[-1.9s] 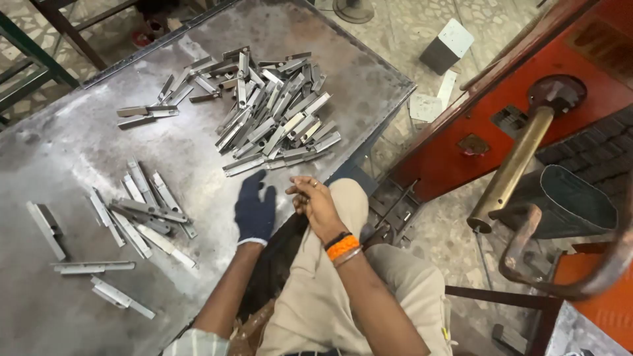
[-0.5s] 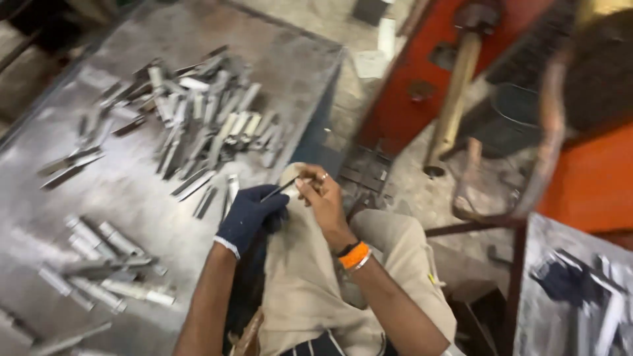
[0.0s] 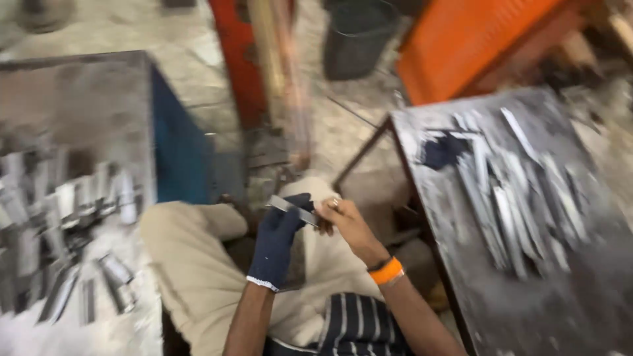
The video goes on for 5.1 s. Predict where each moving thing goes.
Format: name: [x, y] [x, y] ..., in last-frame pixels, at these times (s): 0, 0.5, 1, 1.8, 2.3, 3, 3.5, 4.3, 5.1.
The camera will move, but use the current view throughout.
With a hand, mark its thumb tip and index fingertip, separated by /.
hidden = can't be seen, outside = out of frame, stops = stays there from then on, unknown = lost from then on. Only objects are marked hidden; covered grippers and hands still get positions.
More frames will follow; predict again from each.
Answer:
short metal channel piece: [294, 211] [292, 220] [261, 216] hidden hidden hidden hidden hidden hidden
long metal strip with holes: hidden [440, 206] [322, 200] [257, 190] [266, 188] [269, 186] [257, 184] [296, 189] [311, 176]
left hand: [299, 212]/[307, 201] [283, 206]/[306, 209] [248, 216]/[258, 211] [239, 209]/[250, 198] [258, 220]/[251, 199] [255, 208]/[261, 195] [233, 197]/[250, 191] [277, 206]/[295, 189] [294, 178]/[311, 170]
right hand: [320, 207]/[319, 222] [445, 213]/[454, 211] [334, 215]/[334, 204] [267, 227]/[259, 209] [278, 223]/[275, 210] [280, 225]/[280, 210] [271, 231]/[265, 206] [302, 232]/[303, 220] [313, 212]/[317, 198]

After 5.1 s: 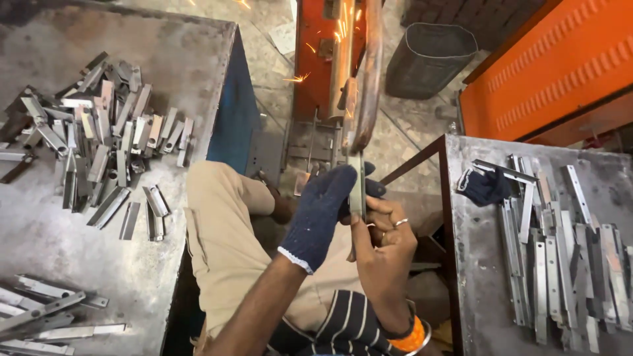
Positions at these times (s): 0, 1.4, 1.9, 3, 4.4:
long metal strip with holes: [356, 183] [360, 156] [241, 188] [20, 322] [20, 322]
left hand: [349, 178]/[366, 176] [355, 205]/[346, 175] [234, 194]/[247, 188] [134, 227]/[129, 223] [153, 202]/[137, 206]
right hand: [356, 216]/[363, 204] [356, 207]/[367, 181] [253, 217]/[250, 198] [212, 257]/[214, 253] [216, 257]/[218, 252]

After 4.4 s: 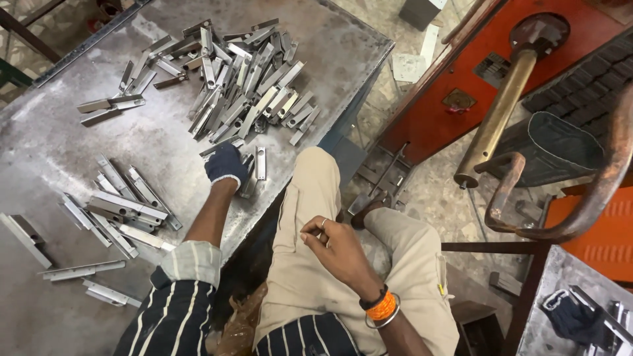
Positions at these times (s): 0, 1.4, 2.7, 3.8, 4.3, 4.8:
short metal channel piece: hidden [403, 255] [456, 277] [410, 235] [410, 258] [429, 229]
long metal strip with holes: hidden hidden outside [458, 262] [472, 270] [431, 238]
left hand: [249, 155]/[234, 153] [414, 232]/[423, 238] [432, 259]/[437, 260] [418, 241]/[415, 234] [401, 238]/[407, 238] [426, 231]/[434, 221]
right hand: [305, 237]/[306, 233] [521, 321]/[526, 323] outside [469, 293]/[483, 266] [471, 278]/[469, 261] [432, 263]/[440, 240]

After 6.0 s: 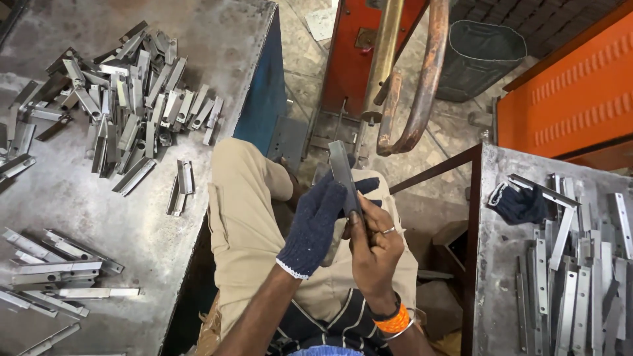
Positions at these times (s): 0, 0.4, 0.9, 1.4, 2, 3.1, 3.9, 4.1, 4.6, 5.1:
long metal strip with holes: [344, 180] [344, 181] [340, 181] [344, 180] [354, 182] [390, 177] [389, 162] [388, 135] [386, 133] [377, 142]
left hand: [339, 190]/[348, 188] [339, 192]/[349, 189] [335, 182]/[355, 180] [339, 186]/[350, 195] [352, 190]/[361, 197] [392, 170]/[414, 178] [392, 166]/[399, 166] [384, 173]/[387, 154] [380, 175]/[383, 158] [368, 188]/[365, 162]
right hand: [354, 219]/[361, 195] [354, 218]/[359, 195] [352, 221]/[355, 193] [354, 217]/[359, 194] [364, 222]/[371, 197] [399, 212]/[407, 187] [391, 213]/[411, 172] [395, 184]/[410, 147] [385, 180]/[400, 147] [379, 197]/[393, 166]

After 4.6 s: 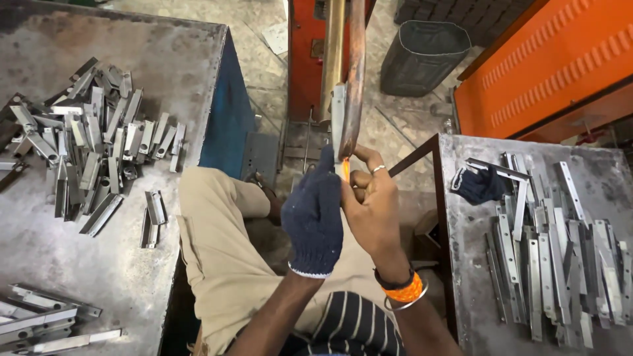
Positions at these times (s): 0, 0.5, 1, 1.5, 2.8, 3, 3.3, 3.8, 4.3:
long metal strip with holes: [339, 133] [332, 143] [144, 219] [42, 281] stops
short metal channel piece: [155, 207] [155, 207] [155, 207] [155, 207] [229, 203] [276, 208] [318, 219] [326, 217] [323, 225]
long metal strip with holes: hidden hidden hidden hidden hidden hidden hidden [478, 256] [458, 220]
left hand: [328, 178]/[330, 162] [320, 193]/[315, 167] [149, 239]/[138, 234] [137, 227]/[119, 225] [212, 211]/[224, 216] [273, 213]/[241, 189] [328, 231]/[328, 228] [337, 219]/[342, 222] [324, 220]/[334, 215]
right hand: [338, 182]/[347, 147] [334, 199]/[344, 167] [203, 243]/[204, 235] [199, 256]/[195, 251] [234, 201]/[229, 189] [286, 195]/[280, 186] [357, 204]/[358, 206] [479, 278]/[486, 276] [460, 217]/[461, 220]

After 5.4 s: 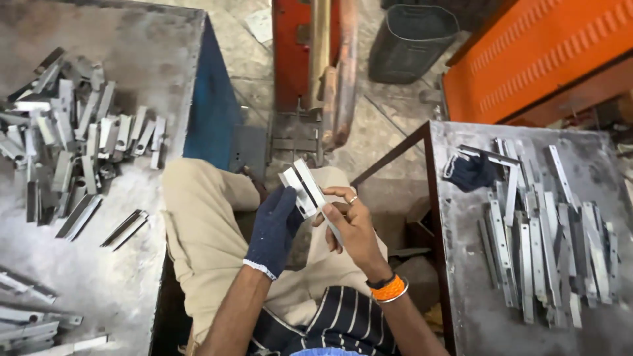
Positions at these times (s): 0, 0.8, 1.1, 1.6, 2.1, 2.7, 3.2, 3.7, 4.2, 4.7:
long metal strip with holes: [318, 200] [290, 176] [293, 177] [295, 178] [292, 179] [290, 181] [314, 188] [340, 171] [344, 174] [343, 177]
left hand: [290, 191]/[302, 184] [289, 185]/[301, 172] [292, 188]/[302, 182] [293, 189]/[304, 183] [288, 183]/[306, 182] [285, 182]/[302, 178] [311, 194]/[329, 179] [335, 168]/[358, 169] stops
right hand: [327, 207]/[325, 193] [307, 208]/[307, 183] [308, 210]/[309, 184] [309, 212]/[311, 184] [305, 218]/[304, 183] [301, 217]/[302, 184] [328, 225]/[331, 198] [347, 207]/[350, 180] [341, 221]/[353, 177] [344, 226]/[355, 179]

